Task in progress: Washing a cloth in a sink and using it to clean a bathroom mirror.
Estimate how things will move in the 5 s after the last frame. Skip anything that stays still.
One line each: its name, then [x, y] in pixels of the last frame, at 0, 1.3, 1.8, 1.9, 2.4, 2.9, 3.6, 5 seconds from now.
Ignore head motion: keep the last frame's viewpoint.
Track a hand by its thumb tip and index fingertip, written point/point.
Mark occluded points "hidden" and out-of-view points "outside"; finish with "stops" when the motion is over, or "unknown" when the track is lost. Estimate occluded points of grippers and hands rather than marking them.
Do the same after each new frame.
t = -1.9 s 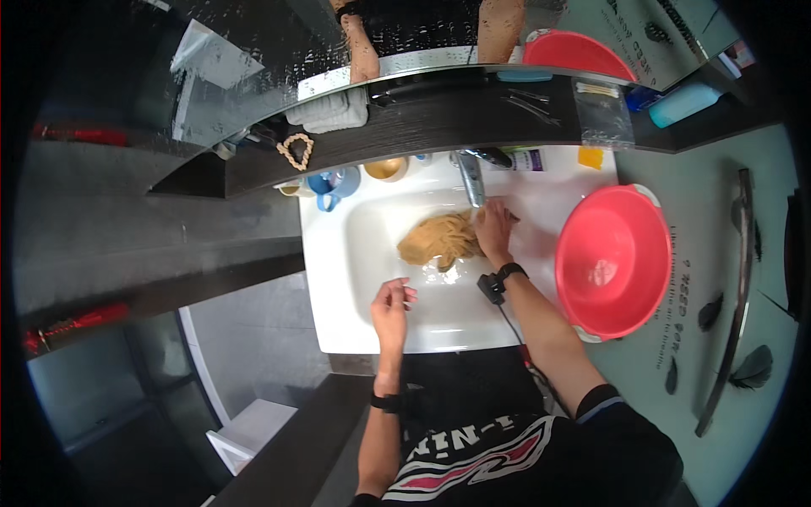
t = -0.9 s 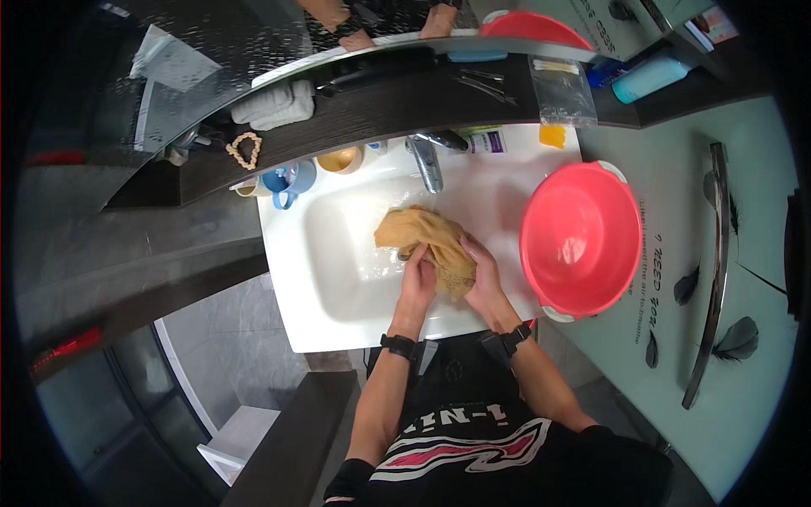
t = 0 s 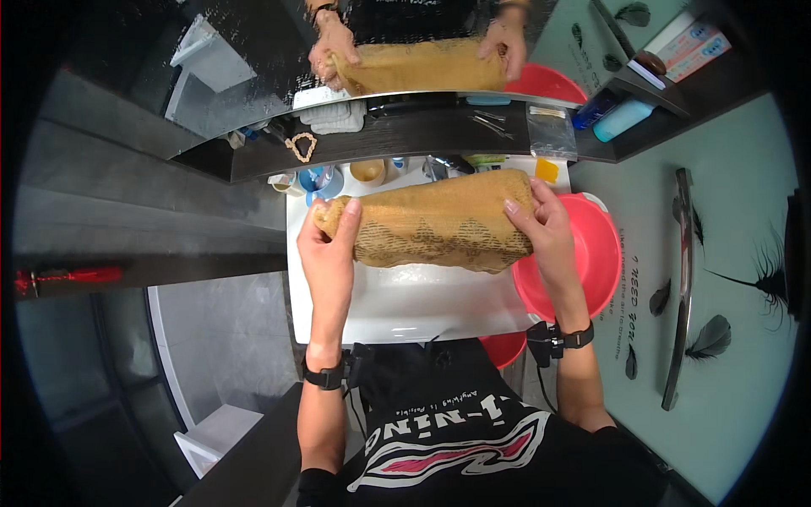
mustard yellow cloth: [431, 222] [412, 211] [404, 245] [401, 247] [396, 242] [396, 245] [411, 271] [416, 238]
left hand: [353, 201]/[352, 220] [375, 191]/[367, 196] [413, 247]/[410, 224] [407, 249]/[405, 227] [393, 246]/[397, 223] [396, 256]/[399, 229] [406, 302]/[414, 279] [410, 211]/[397, 197]
right hand: [509, 201]/[505, 179] [450, 201]/[459, 185] [428, 245]/[433, 228] [422, 252]/[430, 231] [425, 248]/[425, 232] [432, 254]/[428, 230] [454, 287]/[451, 275] [449, 194]/[453, 183]

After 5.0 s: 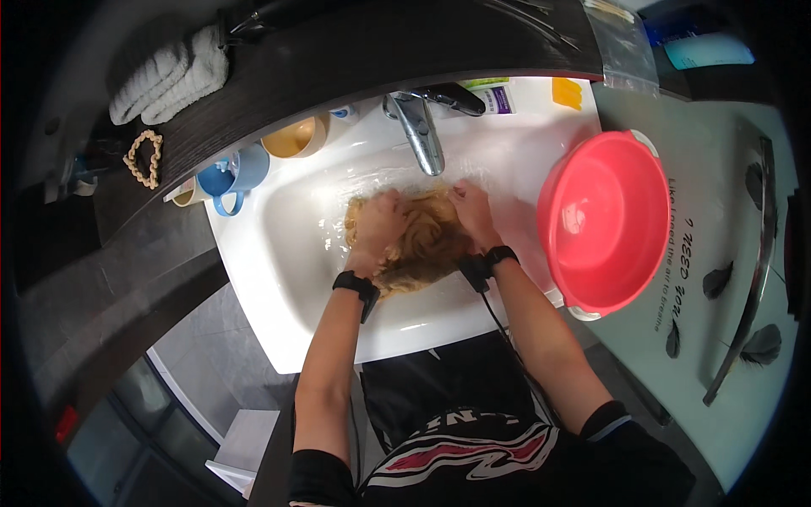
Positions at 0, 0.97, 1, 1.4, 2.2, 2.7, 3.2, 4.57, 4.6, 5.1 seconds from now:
mustard yellow cloth: [416, 238] [442, 234] [441, 237] [439, 211] [451, 197] [456, 191] [485, 199] [484, 191] [485, 190] [478, 185]
left hand: [409, 212]/[397, 198] [416, 249]/[414, 235] [420, 256]/[418, 241] [424, 221]/[415, 187] [441, 187]/[439, 172] [465, 175]/[434, 158] [473, 169]/[459, 173] [456, 162]/[461, 157] [459, 164]/[463, 156] [469, 166]/[451, 164]
right hand: [448, 194]/[453, 184] [469, 247]/[468, 225] [473, 253]/[471, 231] [463, 225]/[473, 188] [464, 197]/[454, 186] [469, 178]/[449, 178] [490, 174]/[472, 175] [495, 163]/[474, 161] [498, 162]/[476, 159] [482, 174]/[469, 167]

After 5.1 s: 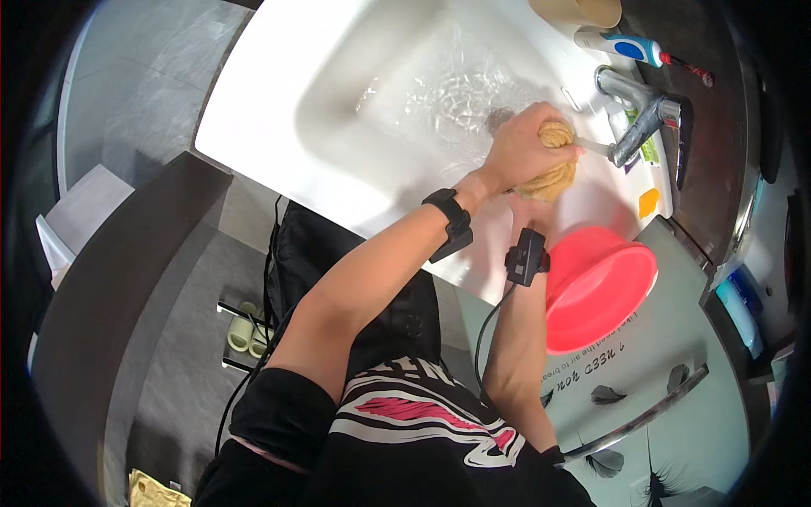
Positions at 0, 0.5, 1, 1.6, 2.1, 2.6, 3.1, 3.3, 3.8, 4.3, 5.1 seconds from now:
mustard yellow cloth: [549, 162] [554, 159] [557, 159] [536, 131] [545, 119] [536, 136] [526, 137] [525, 135] [534, 114] [556, 140] [558, 153]
left hand: [579, 151]/[559, 130] [565, 127]/[546, 118] [584, 145]/[567, 138] [499, 104]/[489, 81] [331, 113]/[333, 64] [354, 121]/[375, 70] [392, 132]/[391, 85] [396, 141]/[389, 99] [448, 145]/[450, 127] [578, 119]/[573, 90] [563, 126]/[539, 98]
right hand: [550, 155]/[541, 138] [572, 155]/[558, 133] [566, 162]/[549, 151] [573, 136]/[551, 116] [583, 128]/[562, 105] [576, 147]/[554, 122] [566, 149]/[545, 127] [565, 144]/[544, 122] [552, 111]/[558, 97] [561, 147]/[554, 127] [586, 152]/[559, 129]

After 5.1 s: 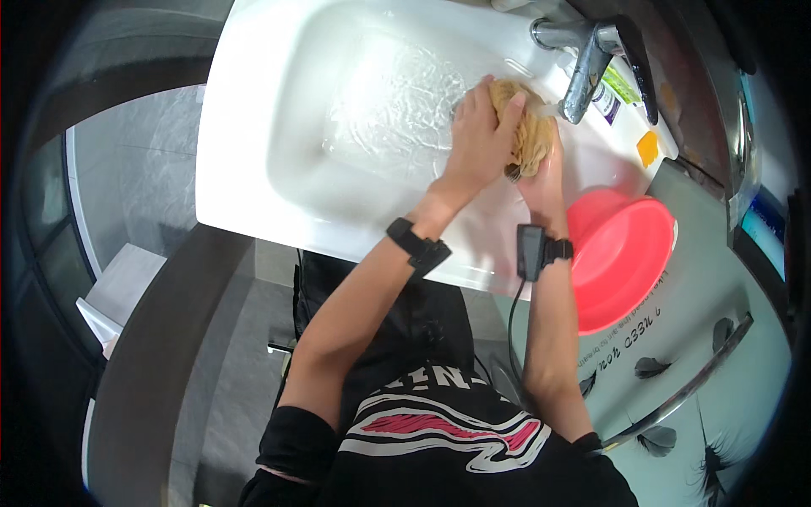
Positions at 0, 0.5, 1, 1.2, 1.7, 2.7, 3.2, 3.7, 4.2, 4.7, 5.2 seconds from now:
mustard yellow cloth: [523, 128] [521, 122] [528, 141] [511, 131] [526, 140] [489, 107] [483, 97] [478, 94] [489, 142] [497, 186] [506, 214]
chrome faucet lever: [639, 67] [639, 67] [639, 67] [639, 67] [639, 67] [639, 67] [639, 67] [639, 67] [644, 93] [629, 85] [629, 85]
left hand: [514, 100]/[486, 80] [524, 89]/[513, 90] [514, 93]/[495, 85] [524, 120]/[505, 81] [534, 89]/[513, 104] [448, 124]/[443, 124] [390, 113]/[395, 109] [408, 130]/[409, 123] [598, 125]/[645, 105] [464, 101]/[475, 88] [453, 112]/[453, 110]
right hand: [553, 117]/[520, 103] [521, 116]/[499, 121] [557, 124]/[529, 111] [504, 149]/[521, 109] [538, 127]/[521, 117] [497, 121]/[527, 101] [484, 116]/[494, 79] [488, 113]/[485, 72] [492, 121]/[503, 94] [504, 185]/[521, 178] [515, 215]/[532, 203]

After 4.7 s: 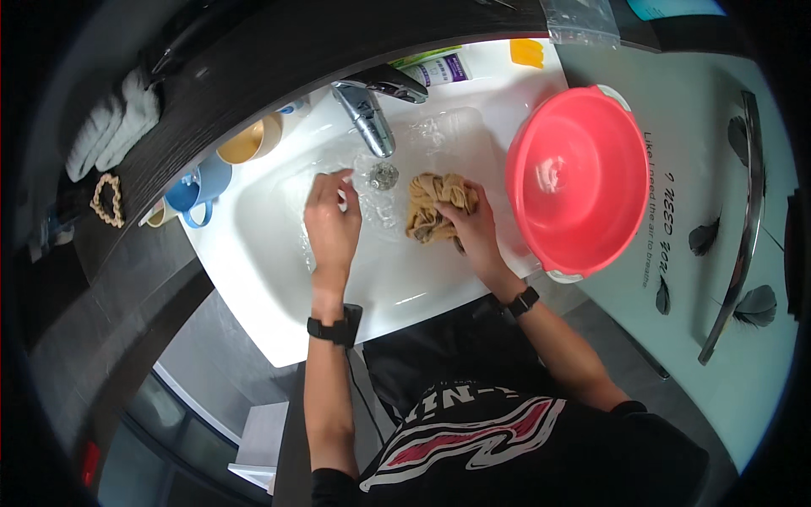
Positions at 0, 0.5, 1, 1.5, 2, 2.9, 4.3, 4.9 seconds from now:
mustard yellow cloth: [438, 208] [460, 223] [449, 228] [413, 221] [358, 236] [371, 238] [413, 239] [412, 242]
left hand: [349, 189]/[347, 173] [378, 176]/[378, 174] [383, 180]/[379, 182] [422, 225]/[399, 183] [319, 214]/[337, 224] [339, 204]/[351, 220] [370, 212]/[392, 229] [406, 234]/[376, 192]
right hand: [439, 205]/[455, 184] [464, 220]/[477, 194] [455, 225]/[467, 199] [435, 202]/[415, 216] [364, 222]/[359, 212] [376, 207]/[375, 213] [422, 213]/[418, 225] [424, 211]/[408, 241]

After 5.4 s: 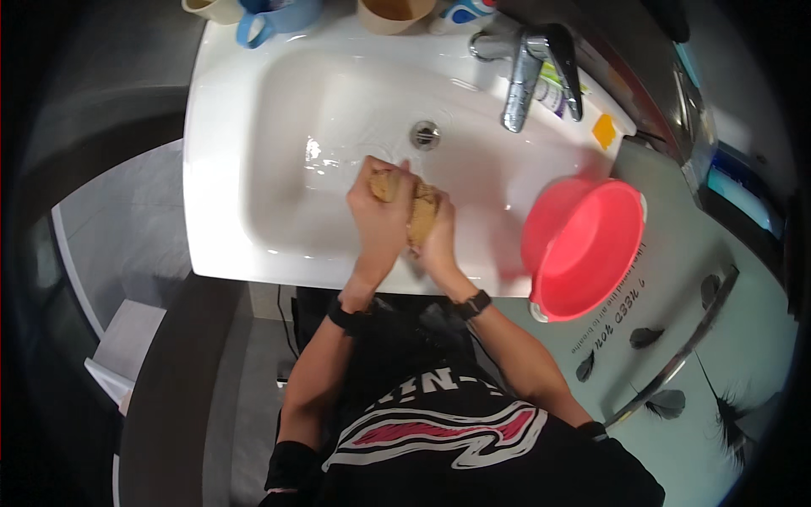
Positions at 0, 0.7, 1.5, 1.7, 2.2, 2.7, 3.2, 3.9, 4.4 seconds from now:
mustard yellow cloth: [409, 203] [430, 232] [457, 229] [469, 231] [430, 241] [393, 208] [438, 240] [374, 208] [368, 206]
left hand: [414, 173]/[401, 178] [451, 219]/[449, 183] [453, 171]/[436, 172] [475, 226]/[477, 188] [426, 181]/[434, 214] [362, 163]/[386, 180] [460, 231]/[466, 188] [342, 165]/[369, 186] [322, 156]/[354, 164]
right hand: [441, 186]/[409, 200] [435, 200]/[412, 216] [483, 195]/[442, 207] [496, 197]/[457, 206] [440, 203]/[420, 210] [413, 198]/[422, 187] [453, 202]/[418, 219] [392, 184]/[390, 196] [402, 180]/[390, 183]

